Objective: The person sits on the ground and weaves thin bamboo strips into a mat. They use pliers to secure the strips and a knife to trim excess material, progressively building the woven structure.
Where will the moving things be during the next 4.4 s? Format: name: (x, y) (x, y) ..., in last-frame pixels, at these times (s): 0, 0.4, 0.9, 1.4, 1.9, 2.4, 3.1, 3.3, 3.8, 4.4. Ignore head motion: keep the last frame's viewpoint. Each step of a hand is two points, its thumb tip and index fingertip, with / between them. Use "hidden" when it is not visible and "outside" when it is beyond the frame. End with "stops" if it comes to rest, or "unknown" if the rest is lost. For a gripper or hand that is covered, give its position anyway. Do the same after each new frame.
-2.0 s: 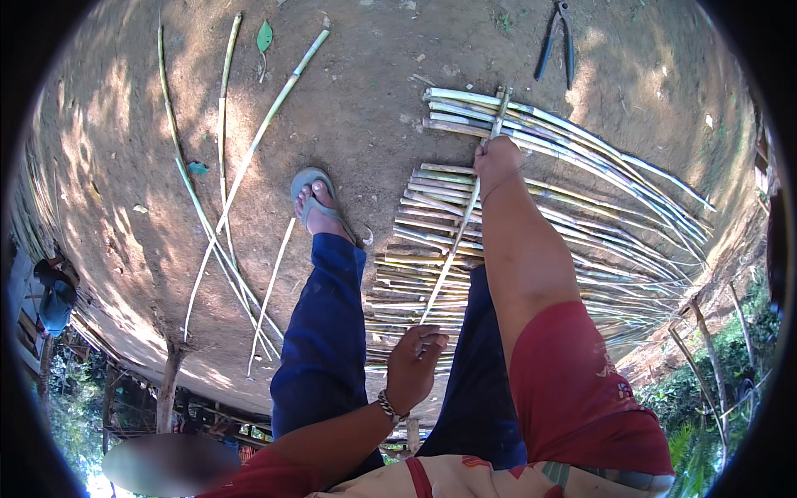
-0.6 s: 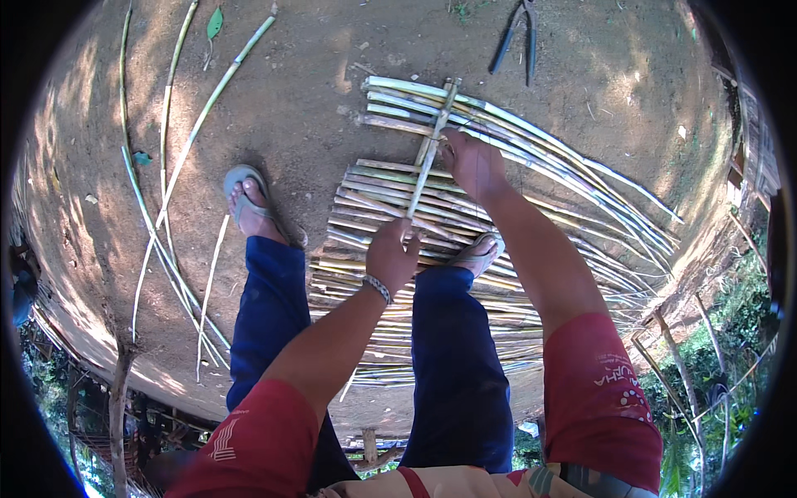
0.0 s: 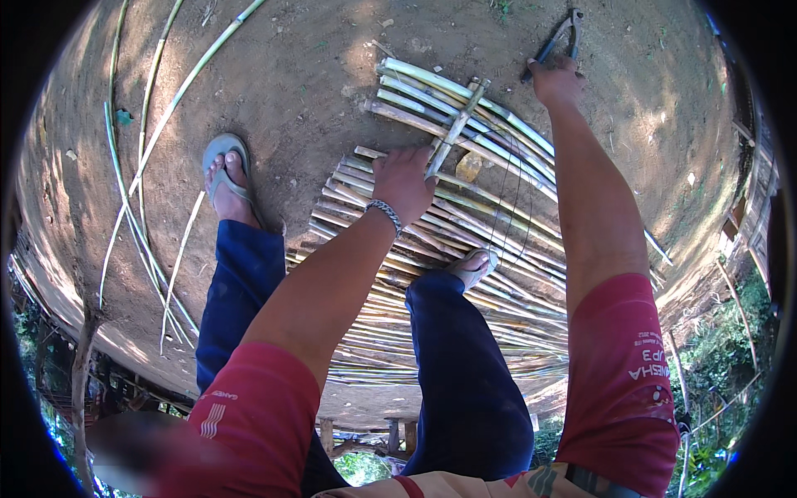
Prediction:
metal pliers with dark handles: (559, 42) (559, 42) (583, 98) (504, 181) (478, 155) (468, 154) (464, 154) (472, 147) (488, 134) (490, 130)
long pale split bamboo strip: (436, 164) (441, 155) (403, 221) (404, 222) (410, 217) (412, 218) (451, 151) stops
thin piece of tie wire: (529, 205) (529, 205) (529, 205) hidden hidden hidden hidden hidden (547, 77) (556, 64)
left hand: (430, 178)/(425, 149) (431, 173)/(432, 141) (428, 172)/(432, 139) (427, 167)/(435, 139) (433, 170)/(436, 138) (433, 169)/(437, 137) (434, 169)/(438, 138) (434, 169)/(438, 138) (433, 170)/(435, 138) (443, 170)/(427, 140)
right hand: (530, 62)/(564, 62) (535, 69)/(560, 68) (567, 128)/(573, 127) (555, 217)/(544, 205) (536, 185)/(534, 172) (531, 183)/(534, 177) (541, 162)/(521, 127) (546, 146)/(530, 121) (558, 125)/(530, 111) (553, 125)/(524, 107)

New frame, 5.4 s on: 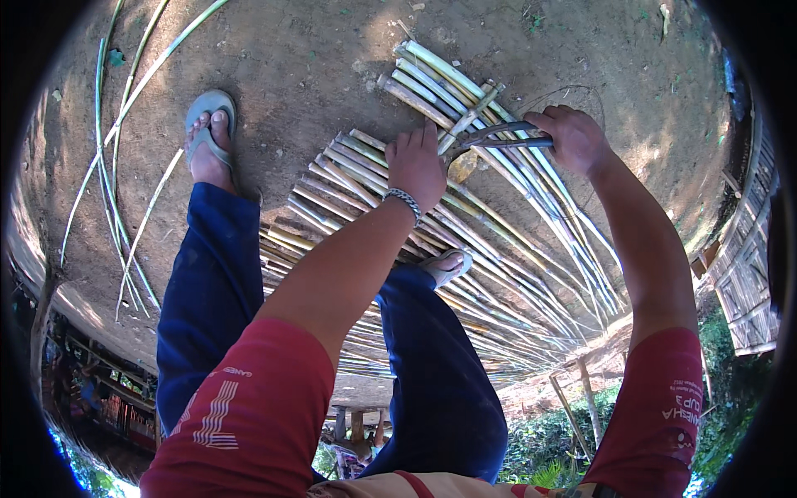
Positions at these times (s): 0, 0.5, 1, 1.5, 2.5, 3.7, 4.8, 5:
metal pliers with dark handles: (501, 134) (499, 139) (487, 188) (508, 189) (520, 145) (527, 156) (527, 150) (528, 172)
long pale split bamboo strip: (446, 143) (449, 134) (447, 135) (378, 219) stops
left hand: (437, 159)/(427, 123) (441, 154)/(433, 136) (440, 153)/(431, 134) (475, 136)/(488, 144) (492, 129)/(508, 136) (500, 130)/(508, 141) (520, 162)/(499, 148) (501, 132)/(500, 151)
right hand: (552, 144)/(529, 117) (546, 150)/(528, 125) (510, 199)/(495, 206) (512, 199)/(517, 193) (565, 158)/(552, 135) (569, 171)/(561, 152) (557, 156)/(551, 140) (539, 190)/(546, 186)

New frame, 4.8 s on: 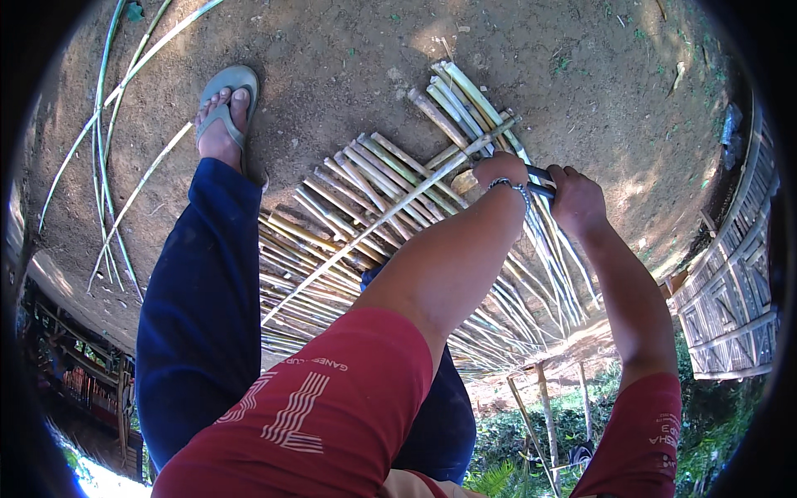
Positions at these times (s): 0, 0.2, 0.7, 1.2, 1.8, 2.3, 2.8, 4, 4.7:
metal pliers with dark handles: (528, 178) (526, 199) (514, 213) (502, 208) (488, 189) (462, 214) (386, 241) (451, 212) (457, 193)
left hand: (518, 186)/(501, 169) (510, 159)/(504, 174) (509, 175)/(509, 187) (515, 177)/(511, 196) (511, 191)/(508, 206) (476, 213)/(454, 216) (398, 242)/(388, 245) (369, 71)/(356, 82) (414, 84)/(389, 83)
right hand: (556, 191)/(553, 176) (535, 217)/(540, 214) (511, 236)/(506, 245) (493, 258)/(502, 258) (487, 254)/(500, 243) (449, 269)/(446, 273) (375, 305)/(390, 284) (440, 234)/(445, 228) (459, 214)/(467, 207)

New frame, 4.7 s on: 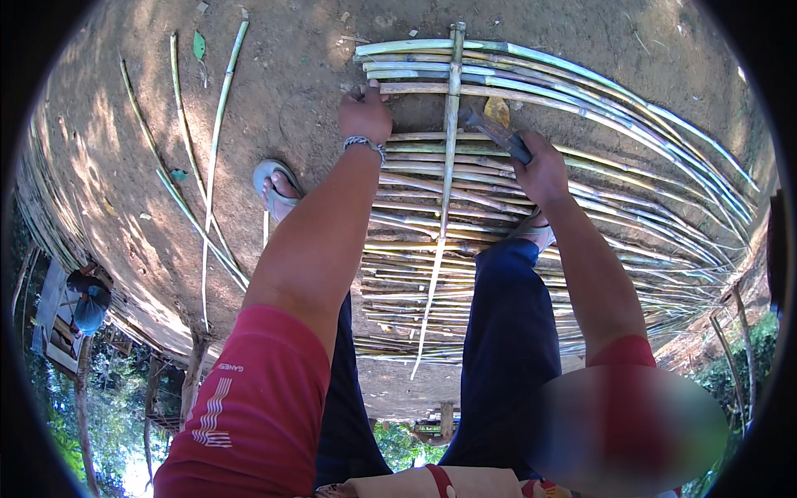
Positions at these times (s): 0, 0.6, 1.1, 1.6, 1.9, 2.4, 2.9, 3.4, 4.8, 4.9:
metal pliers with dark handles: (498, 134) (493, 126) (489, 123) (516, 132) (521, 128) (519, 136) stops
left hand: (374, 83)/(366, 97) (372, 83)/(373, 98) (375, 82)/(376, 97) (374, 85)/(376, 97) (368, 85)/(358, 94) (366, 63)/(362, 73) (360, 60)/(356, 65) (366, 62)/(363, 68) (381, 59)/(363, 51) (382, 61)/(365, 49)
right hand: (515, 152)/(519, 141) (512, 155)/(515, 148) (508, 153)/(510, 147) (510, 170)/(517, 168) (514, 166)/(521, 165) (512, 172)/(522, 170) (511, 174)/(522, 170) (507, 177)/(517, 174) stops

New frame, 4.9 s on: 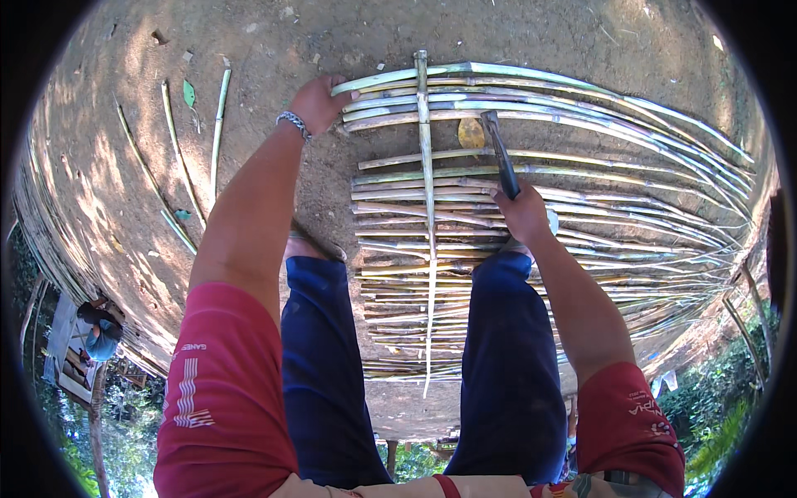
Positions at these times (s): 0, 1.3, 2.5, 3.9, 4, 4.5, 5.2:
metal pliers with dark handles: (501, 153) (492, 434) (266, 440) outside outside (292, 478) outside
left hand: (357, 95)/(341, 85) (121, 290)/(132, 282) (271, 472)/(273, 455) outside outside (308, 495)/(320, 484) outside
right hand: (493, 192)/(506, 190) (466, 453)/(470, 445) (235, 476)/(253, 446) (389, 431)/(398, 420) (379, 430)/(398, 425) (277, 475)/(274, 467) (294, 493)/(280, 467)

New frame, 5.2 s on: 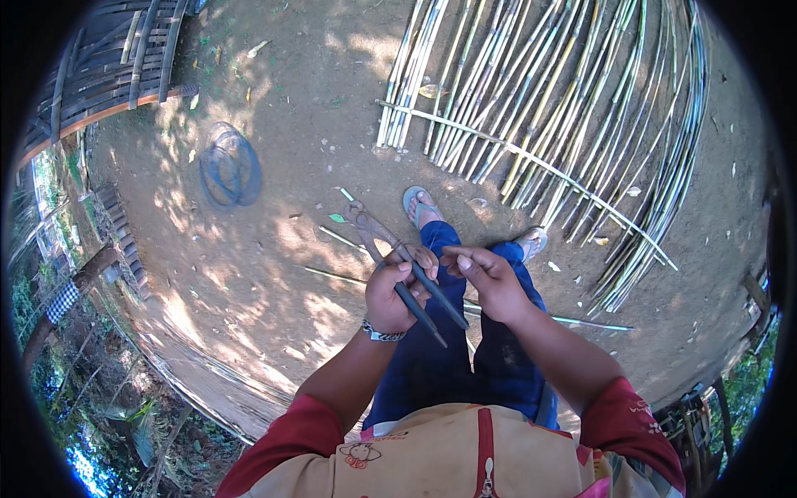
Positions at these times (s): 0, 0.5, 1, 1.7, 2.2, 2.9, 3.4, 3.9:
metal pliers with dark handles: (401, 264) (405, 272) (420, 273) (433, 239) (432, 247) (467, 269) (470, 306) (454, 375)
thin piece of tie wire: (438, 260) (428, 262) (440, 271) (488, 248) (489, 255) (487, 290) (486, 315) (482, 364)
left hand: (399, 263)/(420, 262) (416, 292)/(435, 289) (423, 296)/(438, 301) (480, 256)/(475, 244) (481, 253)/(474, 246) (479, 294)/(474, 287) (471, 317)/(465, 312) (442, 379)/(454, 370)
right hand: (458, 262)/(445, 253) (444, 258)/(430, 248) (447, 277)/(435, 276) (493, 252)/(492, 253) (494, 264)/(492, 263) (502, 300)/(508, 299) (494, 325)/(492, 315) (496, 366)/(490, 360)

